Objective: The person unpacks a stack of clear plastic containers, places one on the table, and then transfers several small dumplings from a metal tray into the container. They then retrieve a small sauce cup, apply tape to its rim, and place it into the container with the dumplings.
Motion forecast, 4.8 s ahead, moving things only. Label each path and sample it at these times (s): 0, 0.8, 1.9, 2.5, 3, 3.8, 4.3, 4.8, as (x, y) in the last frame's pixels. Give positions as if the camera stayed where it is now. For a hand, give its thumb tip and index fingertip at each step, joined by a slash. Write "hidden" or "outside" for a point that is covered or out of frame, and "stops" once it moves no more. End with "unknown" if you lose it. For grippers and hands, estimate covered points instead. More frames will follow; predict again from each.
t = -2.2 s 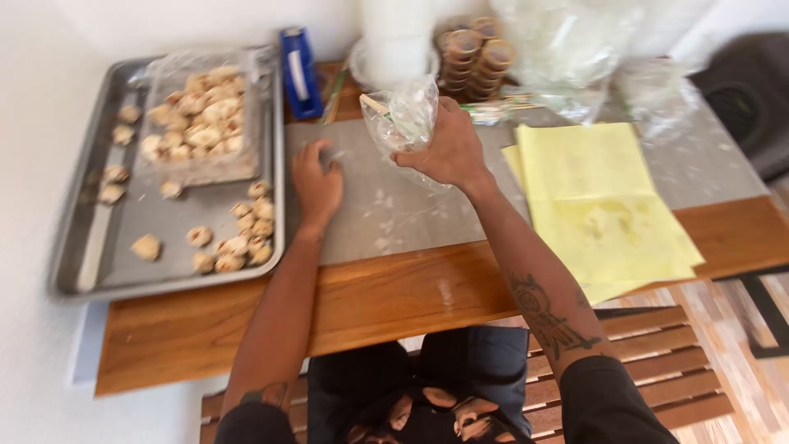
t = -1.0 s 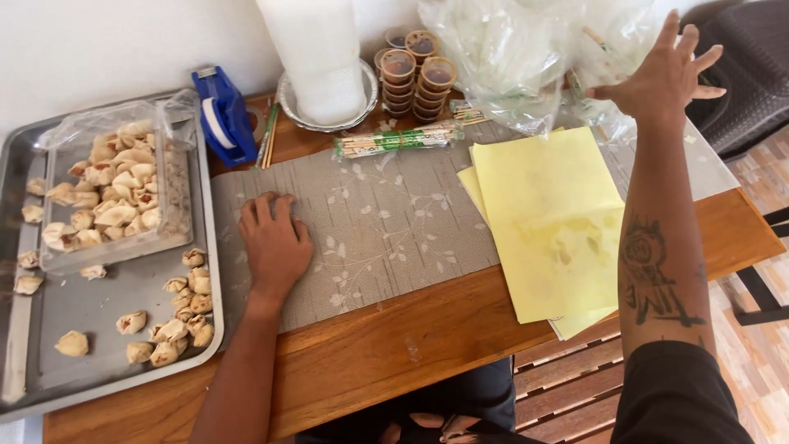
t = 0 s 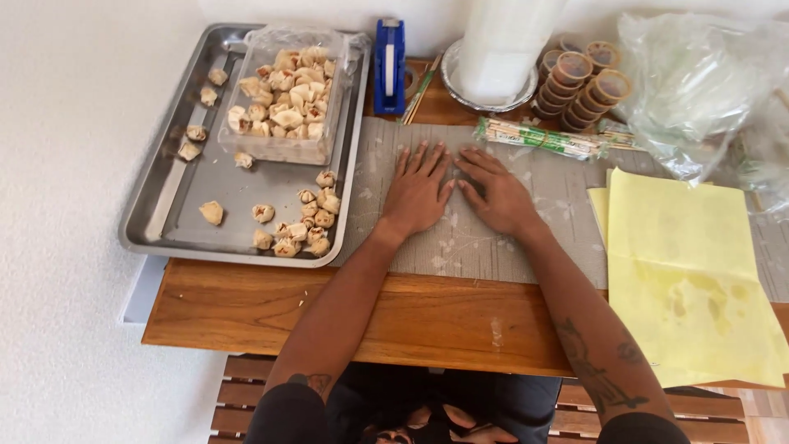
stack of clear plastic lids: (512, 27) (512, 27) (512, 27) outside outside outside (478, 118) (455, 140)
left hand: (454, 181)/(450, 155) (419, 154)/(423, 161) (452, 148)/(453, 145) outside outside outside (441, 109)/(435, 96) (425, 142)/(410, 117)
right hand: (460, 183)/(452, 161) (475, 181)/(467, 173) (502, 119)/(497, 118) outside outside outside (532, 115)/(515, 103) (503, 146)/(494, 123)

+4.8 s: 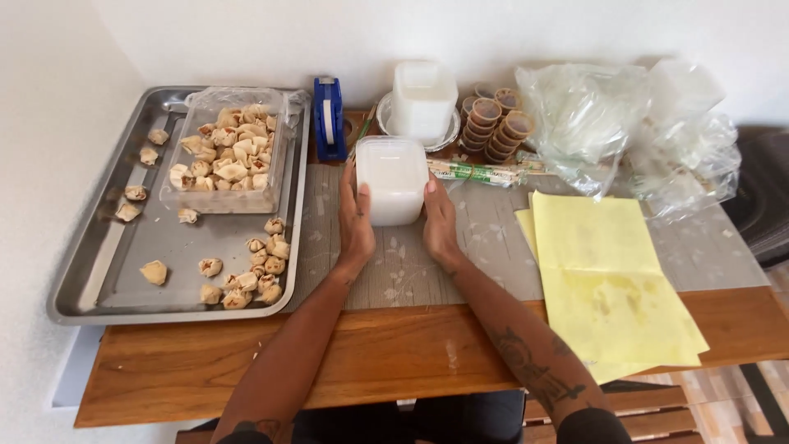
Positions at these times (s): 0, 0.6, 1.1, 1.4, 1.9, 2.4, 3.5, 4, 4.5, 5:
stack of clear plastic lids: (392, 179) (383, 157) (366, 151) stops
stack of clear plastic containers: (423, 100) (423, 100) (423, 100) (423, 100) (422, 83) (417, 88) (442, 186) (439, 165) stops
left hand: (363, 183)/(349, 162) (377, 206)/(345, 167) (355, 202)/(313, 167) (375, 109)/(360, 74) (410, 70)/(397, 79) (392, 78)/(398, 75) (435, 202)/(406, 165) (431, 185)/(402, 149) (419, 206)/(408, 153) (404, 249)/(378, 194)
right hand: (433, 181)/(425, 161) (405, 200)/(414, 170) (388, 207)/(397, 167) (446, 119)/(442, 107) (436, 53)/(457, 50) (439, 62)/(442, 62) (473, 160)/(474, 151) (483, 161)/(477, 138) (470, 171)/(484, 140) (459, 210)/(446, 179)

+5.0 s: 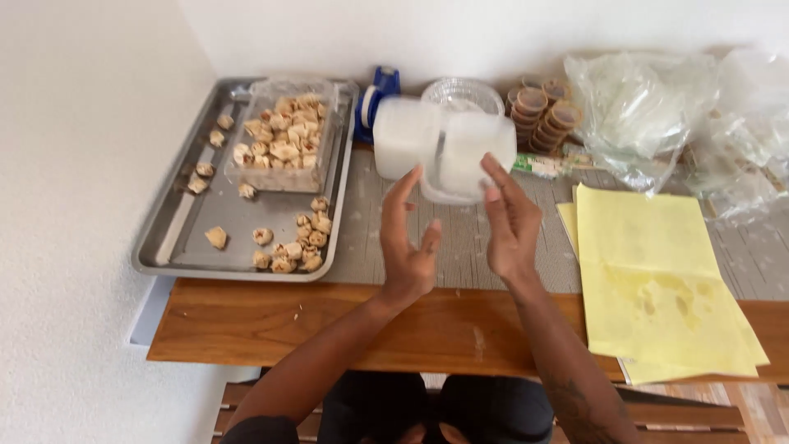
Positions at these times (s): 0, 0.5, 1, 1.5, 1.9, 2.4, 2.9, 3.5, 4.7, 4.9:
stack of clear plastic lids: (404, 137) (404, 137) (404, 137) (404, 137) (404, 137) (404, 137) (404, 137) (404, 137) (465, 31) (485, 9)
stack of clear plastic containers: (478, 148) (478, 148) (478, 148) (477, 155) (485, 131) (474, 57) (468, 85) (466, 107) stops
single clear plastic container: (454, 176) (425, 260) (429, 276) stops
left hand: (436, 223)/(415, 170) (386, 280)/(390, 254) (412, 179)/(409, 179) (445, 140)/(443, 165) (463, 119)/(449, 144) (449, 15)/(439, 41) (447, 56)/(438, 90) (384, 82)/(369, 62) (423, 44)/(427, 31) (450, 23)/(453, 14)
right hand: (493, 188)/(482, 159) (440, 277)/(440, 271) (533, 151)/(532, 151) (513, 146)/(513, 140) (526, 125)/(527, 116) (515, 48)/(512, 43) (503, 78)/(488, 76) (466, 117)/(466, 104) (512, 46)/(516, 31) (529, 26)/(525, 21)

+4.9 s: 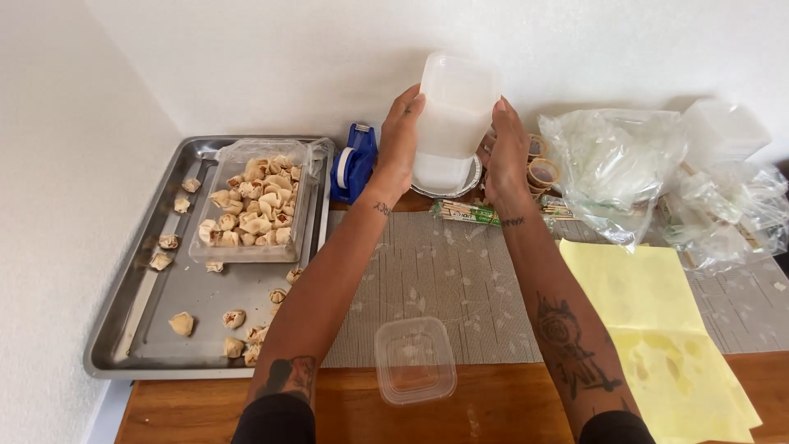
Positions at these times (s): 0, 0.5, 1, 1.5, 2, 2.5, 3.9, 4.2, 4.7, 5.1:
stack of clear plastic lids: (456, 105) (453, 101) (445, 186) stops
single clear plastic container: (415, 360) (415, 360) (415, 360) (416, 359) (428, 254) (427, 253) (418, 248) (409, 248) (430, 249) (426, 280)
left hand: (420, 99)/(422, 85) (416, 96)/(420, 96) (380, 245)/(385, 232) (382, 340)/(391, 309) (397, 233)/(403, 218) (403, 236)/(393, 209) (377, 240)/(379, 226) (370, 242)/(371, 226) (392, 250)/(404, 220) (392, 249)/(384, 223)
right hand: (500, 105)/(495, 93) (494, 104)/(491, 89) (452, 241)/(438, 241) (448, 319)/(420, 311) (457, 228)/(447, 216) (455, 231)/(455, 209) (480, 224)/(483, 222) (490, 234)/(498, 214) (451, 245)/(442, 230) (466, 251)/(468, 234)

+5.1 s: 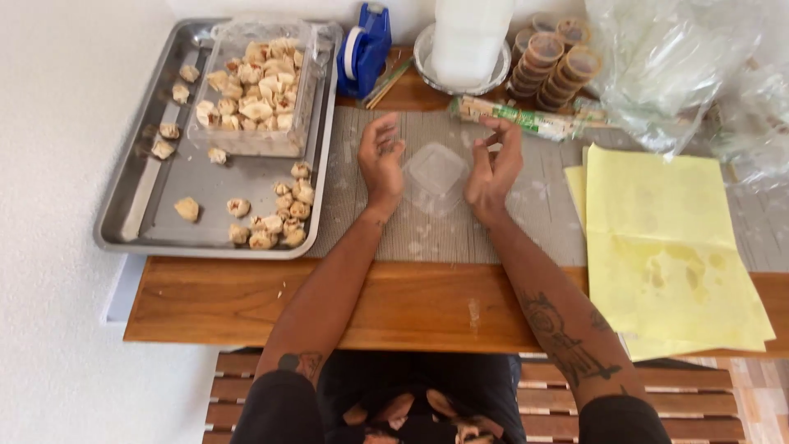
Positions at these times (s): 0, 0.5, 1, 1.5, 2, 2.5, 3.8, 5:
single clear plastic container: (435, 176) (437, 172) (429, 129) (458, 128) (418, 149) hidden (449, 170) (441, 170)
left hand: (401, 145)/(393, 114) (419, 148)/(427, 131) (377, 135)/(369, 103) (443, 142)/(430, 102) (410, 129)/(400, 109) (436, 159)/(432, 126) (436, 150)/(436, 126) (430, 157)/(432, 136)
right hand: (481, 146)/(486, 125) (486, 129)/(473, 124) (462, 157)/(463, 126) (442, 155)/(432, 147) (420, 146)/(427, 119) (420, 154)/(433, 128) (482, 121)/(487, 93) (460, 149)/(459, 138)

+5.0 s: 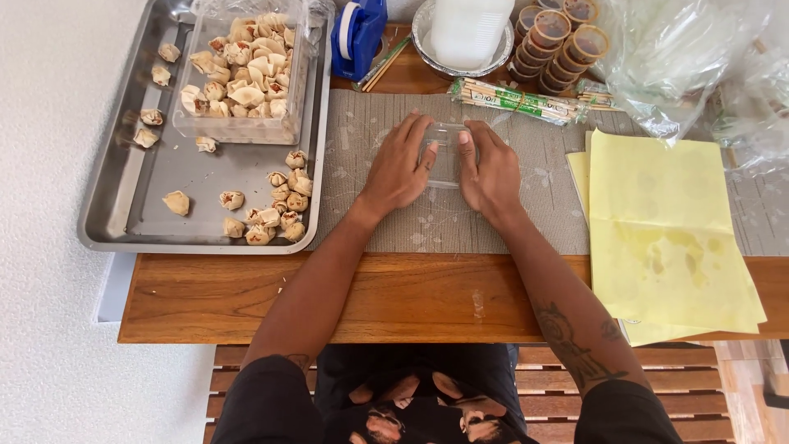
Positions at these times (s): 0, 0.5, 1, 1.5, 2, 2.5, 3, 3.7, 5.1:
small dumpling: (231, 199) (231, 199) (231, 199) (223, 206) (225, 195) (387, 134) (436, 130) (435, 137) hidden
left hand: (434, 143)/(435, 119) (416, 131)/(426, 115) (405, 145)/(409, 106) (403, 128)/(411, 107) (417, 133)/(428, 111) (410, 139)/(416, 136) (427, 130)/(418, 99) (436, 142)/(413, 97) (406, 136)/(423, 125)
right hand: (465, 133)/(463, 121) (480, 124)/(463, 117) (366, 144)/(341, 131) (235, 216)/(215, 210) (215, 204)/(221, 201) (380, 132)/(375, 122) (438, 132)/(427, 116) (435, 142)/(427, 126) (425, 171)/(417, 167)

